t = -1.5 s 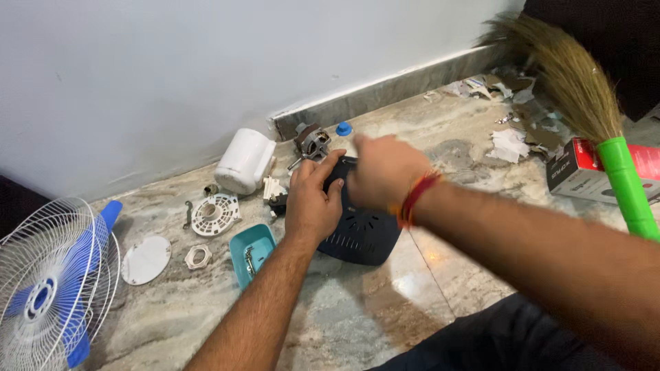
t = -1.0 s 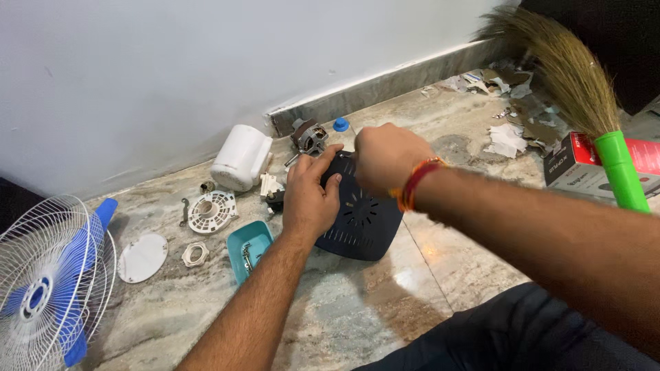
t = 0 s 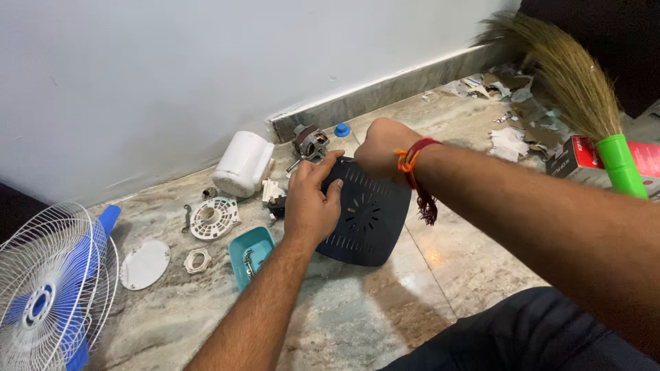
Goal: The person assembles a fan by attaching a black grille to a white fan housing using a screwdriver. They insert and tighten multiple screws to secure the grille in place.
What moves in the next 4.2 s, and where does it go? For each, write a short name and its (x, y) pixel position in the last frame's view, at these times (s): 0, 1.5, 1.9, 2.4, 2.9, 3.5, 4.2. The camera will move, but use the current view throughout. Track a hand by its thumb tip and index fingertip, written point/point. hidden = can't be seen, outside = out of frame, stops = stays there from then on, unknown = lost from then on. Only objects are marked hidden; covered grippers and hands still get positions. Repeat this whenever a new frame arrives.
right hand: (366, 159)/(378, 165) (365, 164)/(375, 166) (368, 174)/(371, 172) (368, 175)/(374, 166) (379, 174)/(375, 169) (363, 167)/(370, 164) (360, 166)/(371, 164)

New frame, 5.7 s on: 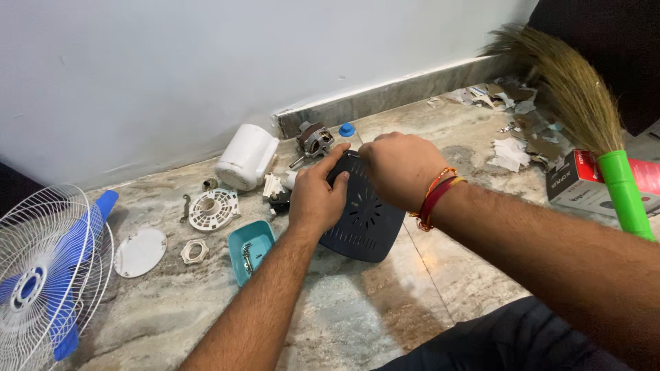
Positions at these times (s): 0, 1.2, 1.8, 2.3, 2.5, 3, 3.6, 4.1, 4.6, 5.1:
white fan base with black grille: (364, 209) (366, 209) (366, 209) (366, 206) (364, 205) (363, 207) (380, 202) (401, 205) (400, 174) (400, 174)
green-handled screwdriver: (357, 155) hidden (357, 155) (359, 157) (360, 158) (385, 172) (413, 189) (412, 179) (401, 166) (354, 185)
small metal screw: (348, 154) hidden hidden hidden (346, 154) (419, 127) stops
left hand: (347, 177)/(348, 144) (347, 178)/(347, 144) (345, 178)/(346, 147) (344, 178)/(345, 144) (343, 177)/(344, 144) (344, 180)/(344, 145) (340, 198)/(318, 175) (362, 199)/(347, 176) (317, 222)/(305, 206) (251, 243)/(252, 239)
right hand: (375, 167)/(374, 166) (370, 176)/(373, 170) (366, 158)/(365, 158) (363, 157)/(373, 156) (358, 153)/(360, 164) (371, 162)/(373, 172) (407, 200)/(405, 198) (407, 190)/(400, 184) (398, 174)/(391, 171) (354, 191)/(351, 191)

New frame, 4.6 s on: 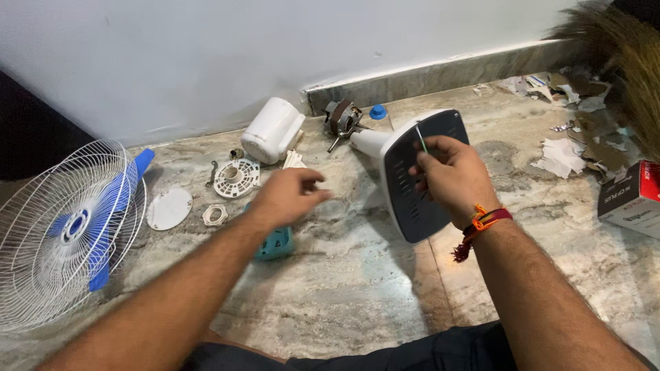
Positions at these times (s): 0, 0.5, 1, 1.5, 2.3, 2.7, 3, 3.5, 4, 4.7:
white fan base with black grille: (418, 175) (418, 175) (418, 175) (418, 175) (418, 175) (418, 175) (418, 175) (418, 175) (418, 175) (418, 144)
green-handled screwdriver: (424, 147) (371, 162) (370, 164) (360, 182) (365, 206) (365, 209) (368, 207) (399, 163) (402, 166) (414, 146)
teal plastic screw tray: (274, 241) (271, 218) (272, 225) (308, 222) (318, 222) (306, 209) stops
small metal screw: hidden hidden hidden hidden hidden hidden hidden hidden (378, 174) (391, 153)
left hand: (330, 195)/(320, 178) (267, 208)/(268, 204) (261, 199)/(257, 192) (288, 210)/(292, 198) (308, 212)/(317, 210) (304, 216)/(306, 211) (313, 213)/(311, 208) (358, 175)/(356, 176) (376, 175)/(376, 177) (388, 168)/(371, 131)
right hand: (419, 156)/(413, 151) (369, 168)/(367, 168) (367, 172)/(366, 169) (359, 188)/(361, 187) (367, 212)/(369, 209) (368, 214)/(370, 209) (370, 212)/(369, 209) (378, 175)/(378, 160) (381, 177)/(380, 170) (396, 157)/(395, 154)

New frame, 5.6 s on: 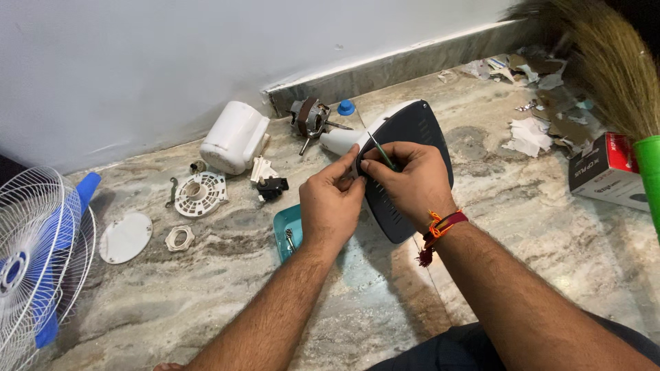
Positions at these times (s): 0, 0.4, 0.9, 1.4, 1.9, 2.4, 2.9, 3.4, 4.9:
white fan base with black grille: (404, 142) (394, 171) stops
green-handled screwdriver: (384, 155) (394, 152) (397, 168) (399, 170) (396, 171) (392, 170) (398, 169) (402, 173) (395, 169)
right hand: (367, 167)/(369, 163) (396, 169)/(395, 157) (392, 172)/(394, 165) (388, 174)/(387, 164) (385, 174)/(385, 164) (390, 169)/(395, 164) (393, 169)/(401, 164) (394, 175)/(409, 174) (394, 171)/(404, 173)

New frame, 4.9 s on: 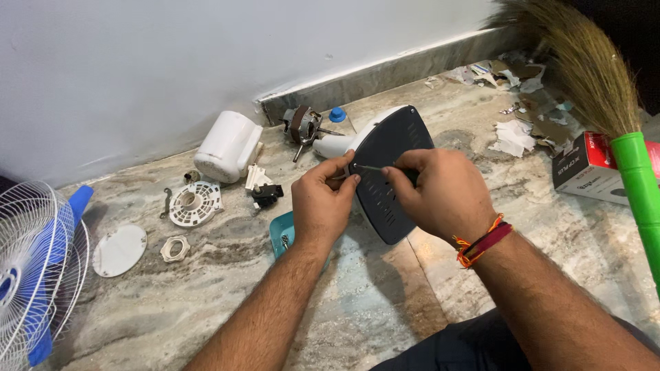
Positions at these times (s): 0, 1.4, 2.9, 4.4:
white fan base with black grille: (386, 175) (386, 166) (386, 154) (391, 155)
green-handled screwdriver: (390, 171) (380, 180) (366, 171) hidden
small metal screw: (356, 166) (353, 165) (347, 167) (344, 172)
right hand: (389, 173)/(398, 174) (369, 184)/(393, 178) (370, 158)/(383, 169) (370, 191)/(376, 191)

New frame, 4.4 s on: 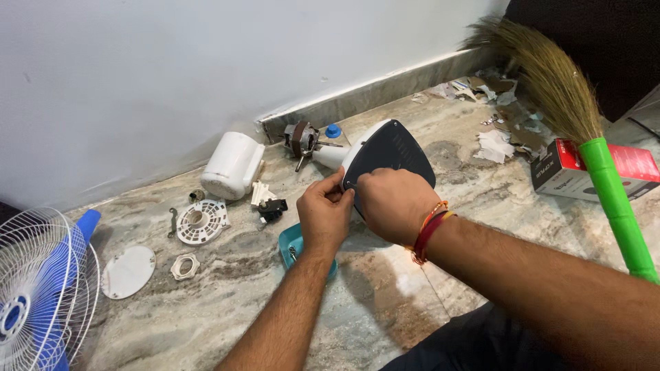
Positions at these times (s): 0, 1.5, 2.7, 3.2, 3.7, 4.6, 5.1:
white fan base with black grille: (387, 165) (392, 178) (400, 173) (400, 173) (400, 173) (366, 200) (368, 189)
green-handled screwdriver: hidden (399, 188) (417, 167) (419, 170) (439, 161) (424, 198) (377, 212)
small metal screw: (350, 183) (375, 164) stops
left hand: (352, 193)/(342, 169) (347, 194)/(337, 169) (315, 254)/(315, 246) (310, 252)/(311, 247) (319, 231)/(309, 227) (334, 234)/(329, 236) (359, 217)/(354, 233)
right hand: (369, 200)/(375, 199) (402, 192)/(398, 208) (422, 175)/(420, 189) (423, 177)/(420, 191) (435, 169)/(436, 174) (411, 206)/(409, 209) (359, 235)/(356, 225)

